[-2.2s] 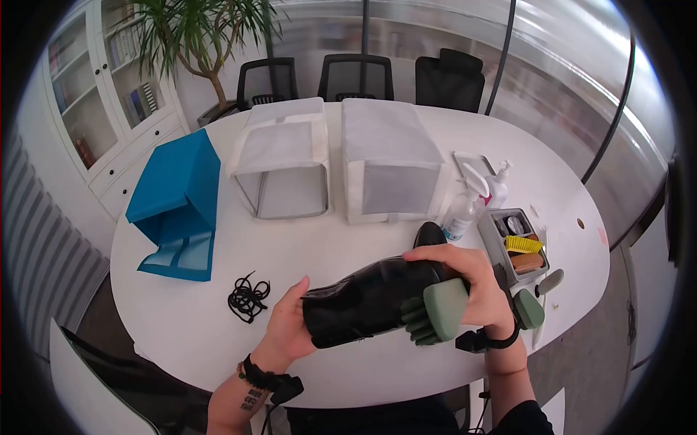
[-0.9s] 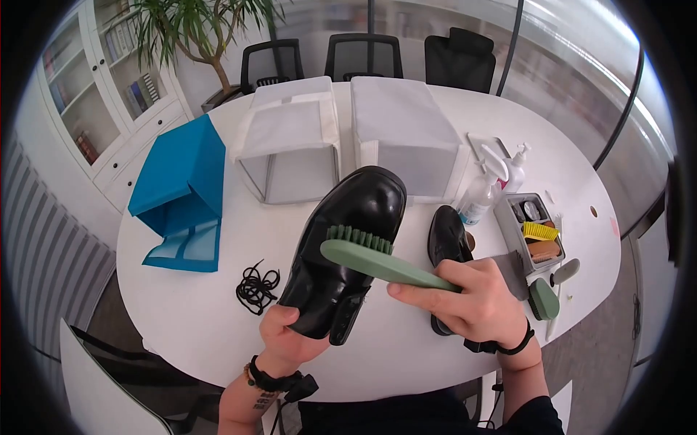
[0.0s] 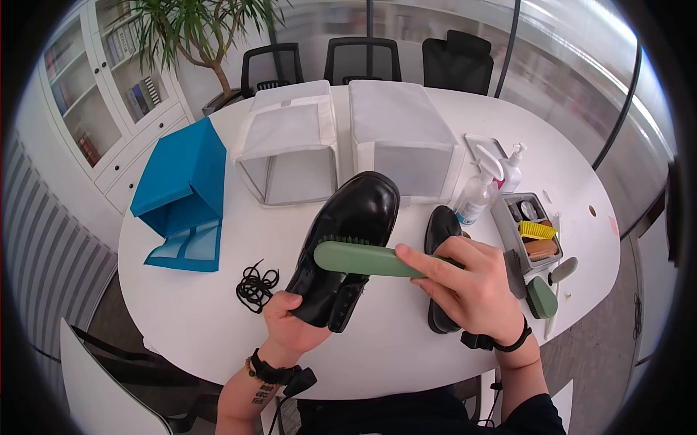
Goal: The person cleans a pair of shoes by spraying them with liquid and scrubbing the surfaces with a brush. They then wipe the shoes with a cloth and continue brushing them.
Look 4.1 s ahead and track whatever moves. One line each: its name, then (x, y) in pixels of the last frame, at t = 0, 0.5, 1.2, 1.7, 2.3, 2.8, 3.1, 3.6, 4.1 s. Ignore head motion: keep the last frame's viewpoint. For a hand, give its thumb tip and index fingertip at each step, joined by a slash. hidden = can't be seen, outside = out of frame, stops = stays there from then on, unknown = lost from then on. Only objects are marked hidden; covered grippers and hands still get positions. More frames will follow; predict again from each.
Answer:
black leather shoe: (342, 250) (346, 251) (355, 246) (359, 245) (356, 250) (352, 244) (320, 258) stops
long-handled green brush: (386, 261) (389, 261) (405, 232) (387, 257) (389, 252) (388, 267) (387, 246) (347, 311) (358, 298)
left hand: (295, 300)/(332, 251) (298, 295)/(335, 254) (298, 262)/(343, 256) (294, 264)/(349, 257) (283, 268)/(345, 260) (328, 282)/(347, 258) (350, 296)/(352, 275) (354, 305)/(356, 293) (349, 302)/(351, 287)
right hand: (425, 279)/(404, 249) (426, 284)/(404, 252) (436, 266)/(422, 226) (424, 283)/(406, 246) (425, 278)/(408, 241) (430, 284)/(411, 248) (425, 277)/(414, 229) (392, 329)/(363, 298) (403, 321)/(382, 282)

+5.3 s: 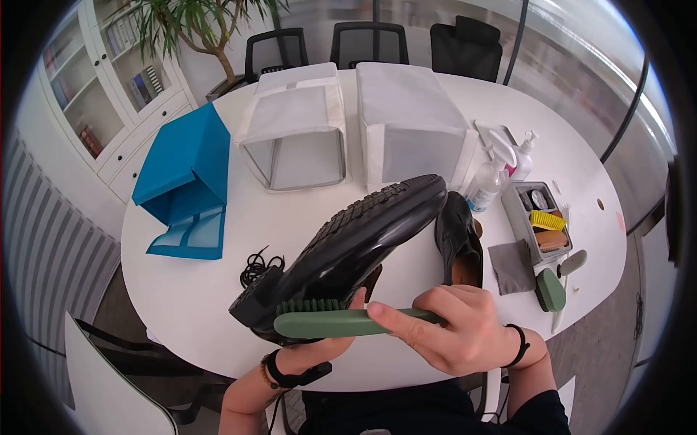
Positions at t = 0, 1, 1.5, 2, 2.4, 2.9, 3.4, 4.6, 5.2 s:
black leather shoe: (338, 252) (340, 255) (343, 256) (327, 251) (329, 236) (346, 230) (352, 231) (365, 232) (369, 250)
long-handled green brush: (357, 321) (353, 334) (351, 342) (359, 313) (364, 286) (435, 187) (424, 196) (432, 191) (424, 238)
left hand: (357, 310)/(362, 287) (344, 315)/(349, 291) (339, 316)/(348, 292) (335, 303)/(334, 284) (349, 287)/(345, 265) (336, 284)/(336, 239) (331, 280)/(338, 239) (373, 304)/(364, 246) (355, 287)/(356, 243)
right hand: (419, 331)/(375, 305) (414, 337)/(372, 316) (406, 341)/(368, 325) (421, 316)/(402, 280) (419, 296)/(402, 257) (448, 235)/(447, 189) (447, 235)/(437, 185) (455, 232)/(443, 192) (459, 261)/(436, 230)

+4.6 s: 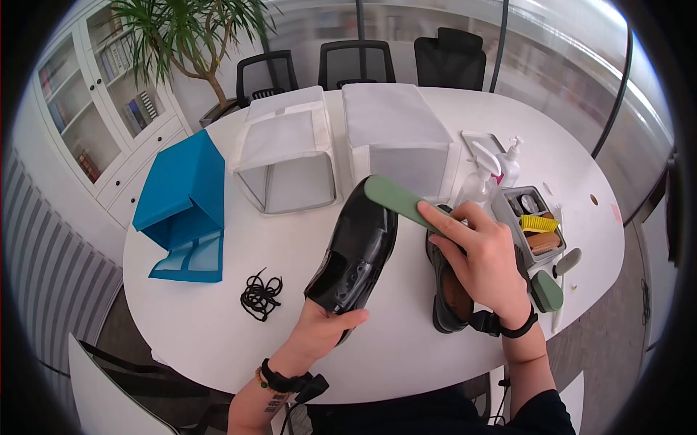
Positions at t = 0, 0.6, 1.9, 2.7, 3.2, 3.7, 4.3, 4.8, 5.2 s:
black leather shoe: (355, 250) (360, 267) (355, 263) (340, 255) (350, 265) (345, 250) (345, 249) (351, 244) (354, 243)
long-handled green brush: (414, 208) (409, 252) (405, 260) (397, 283) (413, 251) (407, 319) (399, 335) stops
left hand: (366, 318)/(355, 263) (348, 303)/(348, 261) (348, 301)/(346, 261) (325, 301)/(328, 258) (325, 325)/(341, 269) (301, 347)/(330, 281) (299, 352)/(320, 289) (299, 357)/(323, 299) (293, 367)/(319, 302)
right hand: (439, 245)/(424, 208) (444, 272)/(419, 245) (435, 282)/(412, 253) (431, 294)/(403, 269) (439, 289)/(417, 259) (448, 314)/(425, 297) (439, 334)/(405, 327) (426, 340)/(407, 329) (429, 337)/(404, 328)

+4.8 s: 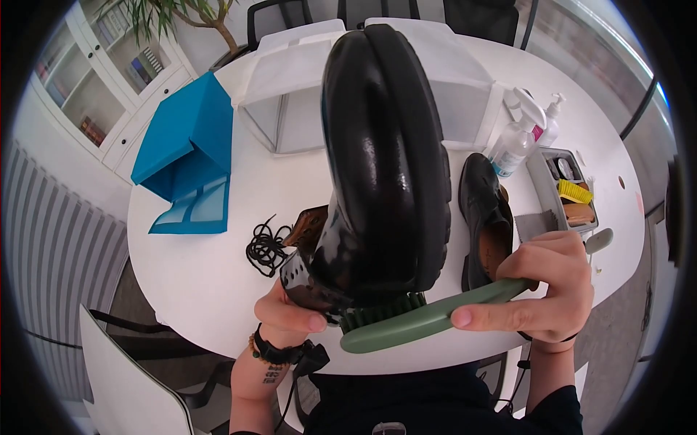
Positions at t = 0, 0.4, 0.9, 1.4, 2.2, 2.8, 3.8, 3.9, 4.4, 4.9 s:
black leather shoe: (377, 187) (383, 186) (384, 189) (385, 193) (387, 203) (397, 212) (422, 223) (423, 224) (425, 219) (428, 219)
long-handled green brush: (438, 315) (438, 316) (436, 321) (435, 326) (435, 330) stops
left hand: (307, 326)/(340, 254) (299, 340)/(336, 260) (303, 345)/(335, 263) (323, 339)/(344, 259) (310, 344)/(338, 260) (316, 345)/(342, 260) (330, 346)/(346, 257) stops
right hand: (470, 320)/(453, 308) (472, 316)/(452, 308) (471, 318)/(452, 312) (468, 324)/(452, 317) (473, 320)/(452, 319) (481, 316)/(449, 318) stops

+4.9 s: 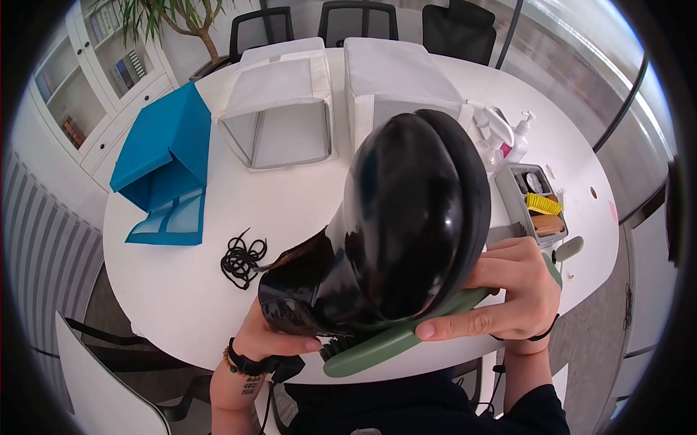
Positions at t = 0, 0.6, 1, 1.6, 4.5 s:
black leather shoe: (396, 233) (397, 233) (393, 234) (378, 235) (380, 236)
left hand: (309, 356)/(312, 263) (310, 361)/(309, 266) (292, 354)/(305, 267) (280, 347)/(317, 270) (278, 347)/(316, 270)

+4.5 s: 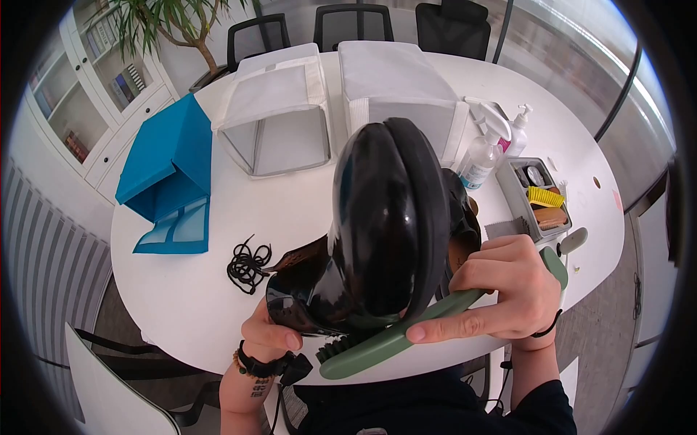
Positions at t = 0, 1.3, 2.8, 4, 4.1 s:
black leather shoe: (379, 237) (381, 237) (367, 218) (356, 241) (356, 241)
long-handled green brush: (401, 337) (401, 335) (444, 229) (406, 193) (406, 194)
left hand: (282, 347)/(318, 272) (284, 350)/(320, 273) (321, 339)/(340, 256) (362, 278)/(355, 235) (372, 281)/(365, 244)
right hand: (449, 320)/(409, 326) (449, 317)/(409, 324) (465, 265)/(458, 220) (430, 216)/(409, 182) (431, 218)/(408, 184)

